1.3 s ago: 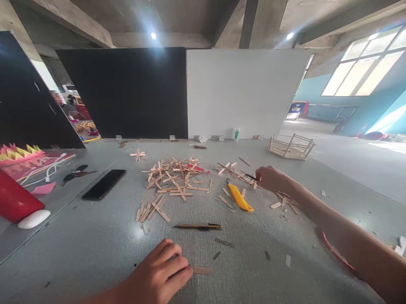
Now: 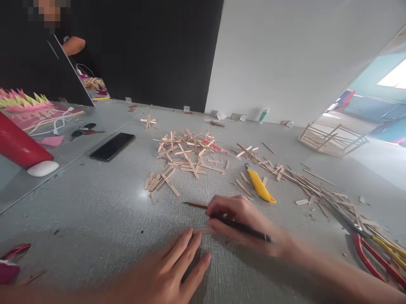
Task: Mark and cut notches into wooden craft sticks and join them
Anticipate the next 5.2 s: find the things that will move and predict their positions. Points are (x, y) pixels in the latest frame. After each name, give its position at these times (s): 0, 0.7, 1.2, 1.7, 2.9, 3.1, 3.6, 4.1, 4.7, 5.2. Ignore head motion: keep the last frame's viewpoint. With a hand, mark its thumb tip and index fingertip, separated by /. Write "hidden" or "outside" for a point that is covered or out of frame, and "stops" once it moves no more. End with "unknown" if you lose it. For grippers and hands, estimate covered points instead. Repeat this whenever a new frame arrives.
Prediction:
black pencil: (241, 227) (217, 192) (238, 225) (235, 222) stops
wooden craft stick: (202, 231) (206, 231) (197, 232) (192, 232) (192, 232) (194, 232) (197, 232) stops
left hand: (189, 285)/(204, 257) (192, 286)/(207, 258) (198, 289)/(206, 256) (199, 285)/(204, 266) (194, 284)/(204, 265) (195, 287)/(202, 260) (200, 284)/(200, 246) stops
right hand: (210, 222)/(214, 225) (221, 224)/(234, 230) (197, 229)/(211, 234) (197, 220)/(215, 234) (199, 223)/(218, 234) (199, 224)/(218, 236) (200, 222)/(219, 234) (199, 222)/(217, 233) (199, 223)/(219, 235) (199, 225)/(220, 234)

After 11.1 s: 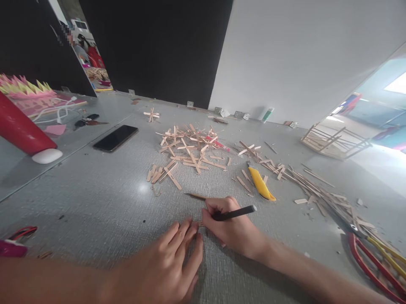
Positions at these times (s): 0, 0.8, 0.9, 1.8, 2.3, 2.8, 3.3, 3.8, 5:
black pencil: (232, 214) (232, 213) (232, 213) (234, 215) (232, 213) (232, 213) (233, 212) (231, 213) (242, 206)
right hand: (202, 214)/(219, 224) (196, 211)/(212, 225) (197, 212)/(213, 226) (197, 214)/(214, 225) (195, 214)/(212, 226) (196, 212)/(212, 226) (197, 211)/(213, 225) (196, 215)/(216, 228) (206, 202)/(218, 219)

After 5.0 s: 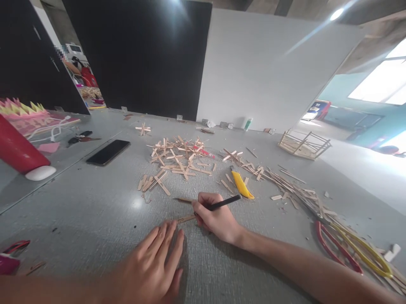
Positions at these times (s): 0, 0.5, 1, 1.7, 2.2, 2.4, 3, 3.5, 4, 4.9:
black pencil: (221, 203) (224, 205) (223, 210) (222, 205) (220, 214) (217, 212) stops
wooden craft stick: (184, 220) (184, 219) (183, 217) (186, 230) (189, 234) stops
left hand: (179, 262)/(183, 234) (176, 258)/(180, 234) (178, 259)/(180, 232) (173, 231)/(192, 210) (188, 236)/(193, 216) (188, 238)/(192, 219) (186, 241)/(192, 220) (185, 239)/(192, 219) stops
right hand: (191, 203)/(202, 217) (192, 198)/(201, 216) (191, 201)/(195, 211) (192, 209)/(204, 216) (188, 216)/(201, 228) (187, 215)/(201, 226) (186, 219)/(201, 227) stops

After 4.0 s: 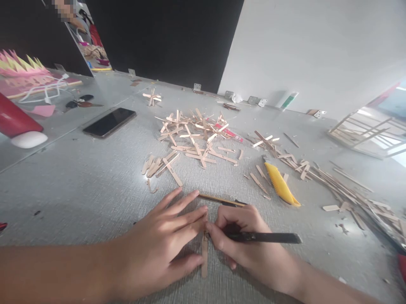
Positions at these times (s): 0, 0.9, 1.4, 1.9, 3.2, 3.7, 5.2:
black pencil: (260, 237) (260, 237) (271, 250) (285, 265) stops
yellow utility knife: (280, 183) (280, 183) (280, 183) hidden (280, 191) (292, 203) (331, 202)
wooden craft stick: (205, 250) (205, 251) (202, 253) (211, 252) (208, 240) (208, 238) (213, 238)
left hand: (198, 251)/(209, 224) (197, 250)/(213, 223) (195, 240)/(212, 224) (185, 233)/(213, 219) (197, 293)/(223, 260) (199, 298)/(223, 257) (191, 232)/(191, 250)

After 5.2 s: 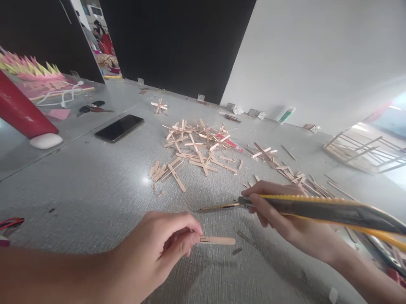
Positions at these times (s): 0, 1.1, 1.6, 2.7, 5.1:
yellow utility knife: (320, 212) (280, 269) (278, 278) (283, 288) (298, 284)
wooden craft stick: (214, 241) (205, 248) (202, 243) (206, 249) (206, 247)
left hand: (195, 234)/(194, 251) (187, 261)/(199, 248) (187, 269)/(199, 249) (187, 264)/(198, 253) (189, 262)/(199, 250)
right hand: (247, 198)/(246, 205) (209, 242)/(223, 258) (209, 242)/(223, 261) (214, 253)/(231, 267) (211, 242)/(230, 263)

